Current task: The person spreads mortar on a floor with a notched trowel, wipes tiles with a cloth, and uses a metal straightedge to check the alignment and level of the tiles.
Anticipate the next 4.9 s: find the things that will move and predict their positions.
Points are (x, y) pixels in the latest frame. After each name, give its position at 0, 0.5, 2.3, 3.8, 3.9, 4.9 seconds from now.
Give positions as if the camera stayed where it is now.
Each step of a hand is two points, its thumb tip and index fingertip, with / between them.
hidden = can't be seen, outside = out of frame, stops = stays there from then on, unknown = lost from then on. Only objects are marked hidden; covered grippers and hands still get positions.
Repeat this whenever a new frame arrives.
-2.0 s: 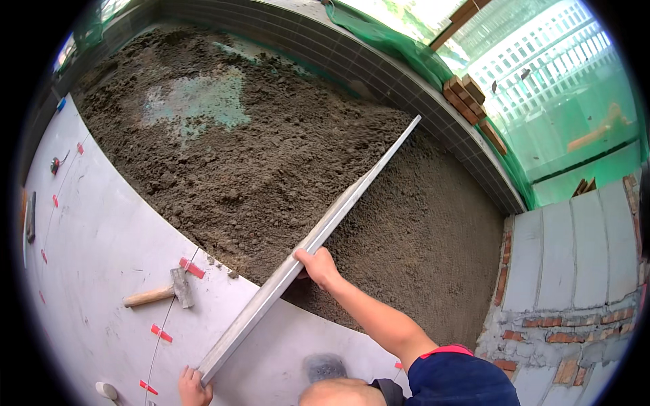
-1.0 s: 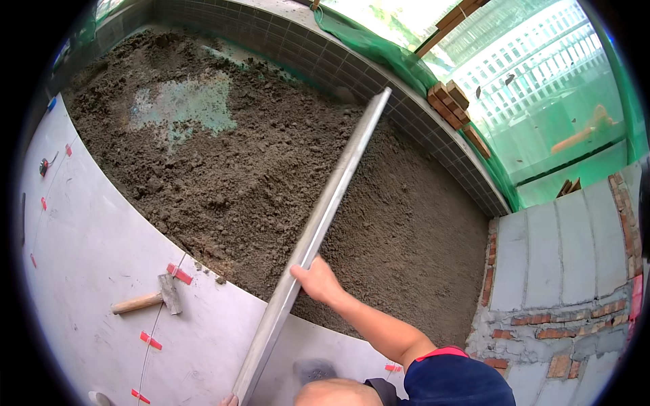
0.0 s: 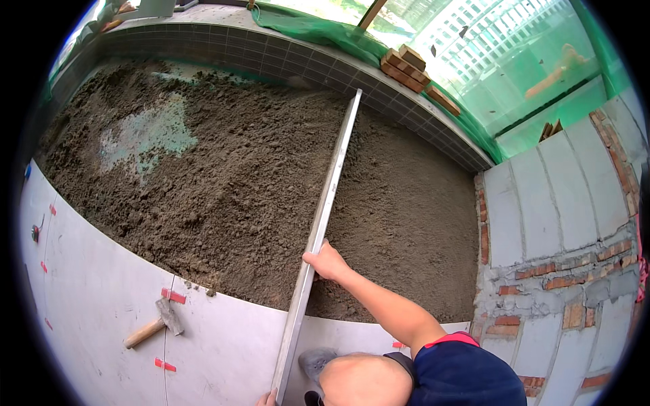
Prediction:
long aluminium straightedge: (318, 231) (373, 253) (382, 251) (275, 264) (277, 263) (276, 226)
left hand: outside/(274, 391) (272, 389)/(276, 370) (294, 376)/(295, 355) outside outside (230, 271)/(197, 277)
right hand: (307, 256)/(317, 248) (369, 255)/(370, 254) (386, 243)/(386, 245) (267, 293)/(273, 279) (265, 292)/(272, 277) (284, 255)/(282, 237)

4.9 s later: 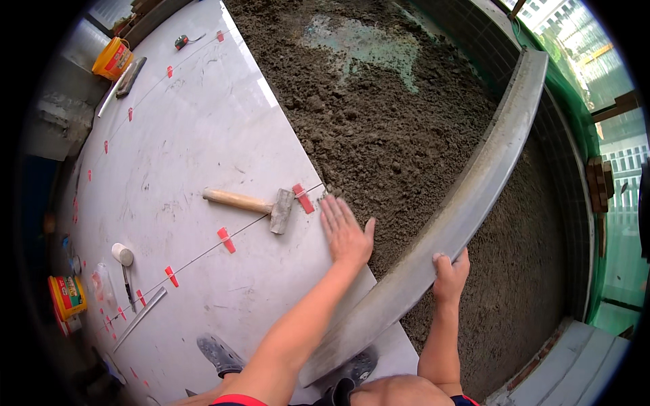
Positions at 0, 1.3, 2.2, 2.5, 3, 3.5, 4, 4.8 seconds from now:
long aluminium straightedge: (452, 225) (372, 126) (197, 176) (110, 203) (92, 282) (90, 274) (94, 267) (147, 245)
left hand: (370, 221)/(336, 199) (376, 282)/(379, 238) (302, 293)/(287, 248) (252, 284)/(217, 253) (208, 287)/(173, 288) (164, 273)/(140, 276) (165, 281)/(139, 282) (198, 266)/(179, 255)
right hand: (440, 254)/(445, 237) (370, 244)/(379, 206) (308, 288)/(311, 263) (291, 324)/(290, 306) (310, 319)/(307, 310) (321, 315)/(323, 305) (323, 320)/(325, 313) (312, 335)/(315, 329)

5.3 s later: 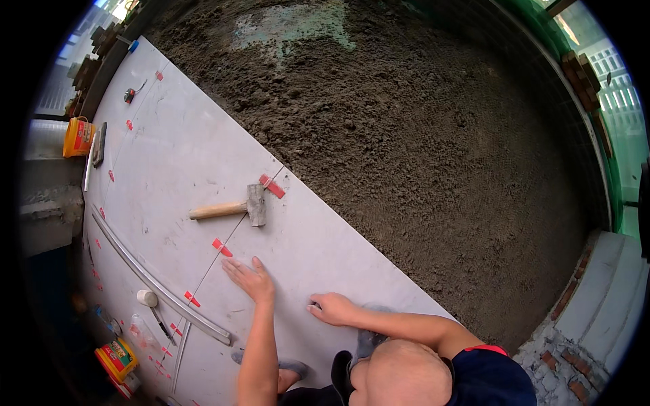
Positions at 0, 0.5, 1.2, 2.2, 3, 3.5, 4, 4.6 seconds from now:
right hand: (310, 308)/(315, 305) (330, 311)/(330, 297) (440, 347)/(463, 337) (478, 312)/(499, 310) (445, 322)/(462, 295) (409, 298)/(434, 273) (368, 292)/(369, 266) (319, 245)/(314, 225)

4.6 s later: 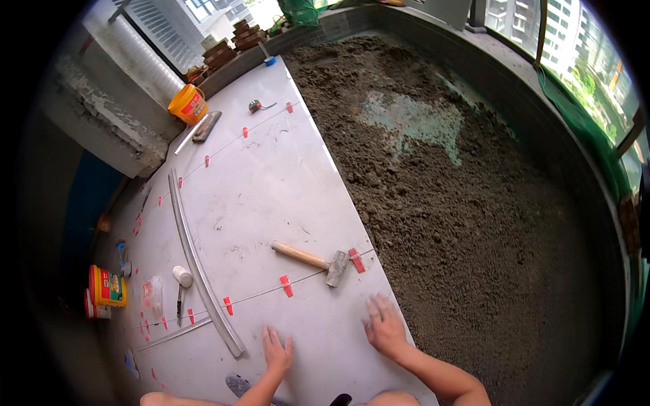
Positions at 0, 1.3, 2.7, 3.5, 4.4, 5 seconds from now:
left hand: (291, 341)/(271, 326) (188, 323)/(223, 326) outside outside outside unknown
right hand: (367, 322)/(371, 306) (96, 305)/(123, 270) (120, 354)/(133, 349) unknown

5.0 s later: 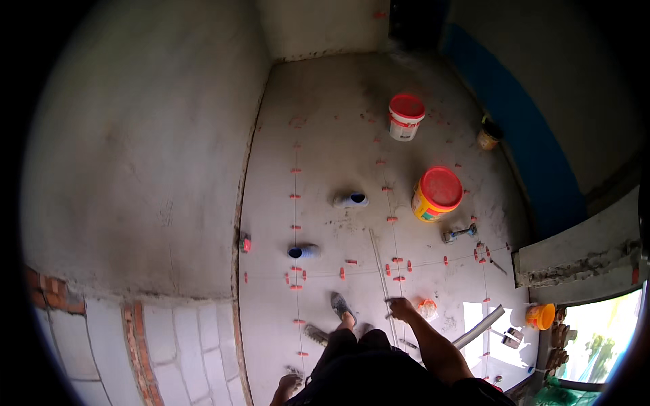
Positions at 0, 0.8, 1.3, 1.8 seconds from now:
left hand: (301, 377)/(304, 376) (288, 208)/(291, 204) (284, 185)/(286, 186) (264, 140)/(264, 142)
right hand: (390, 318)/(391, 307) (404, 278)/(412, 286) (396, 126)/(398, 123) (389, 186)/(386, 187)

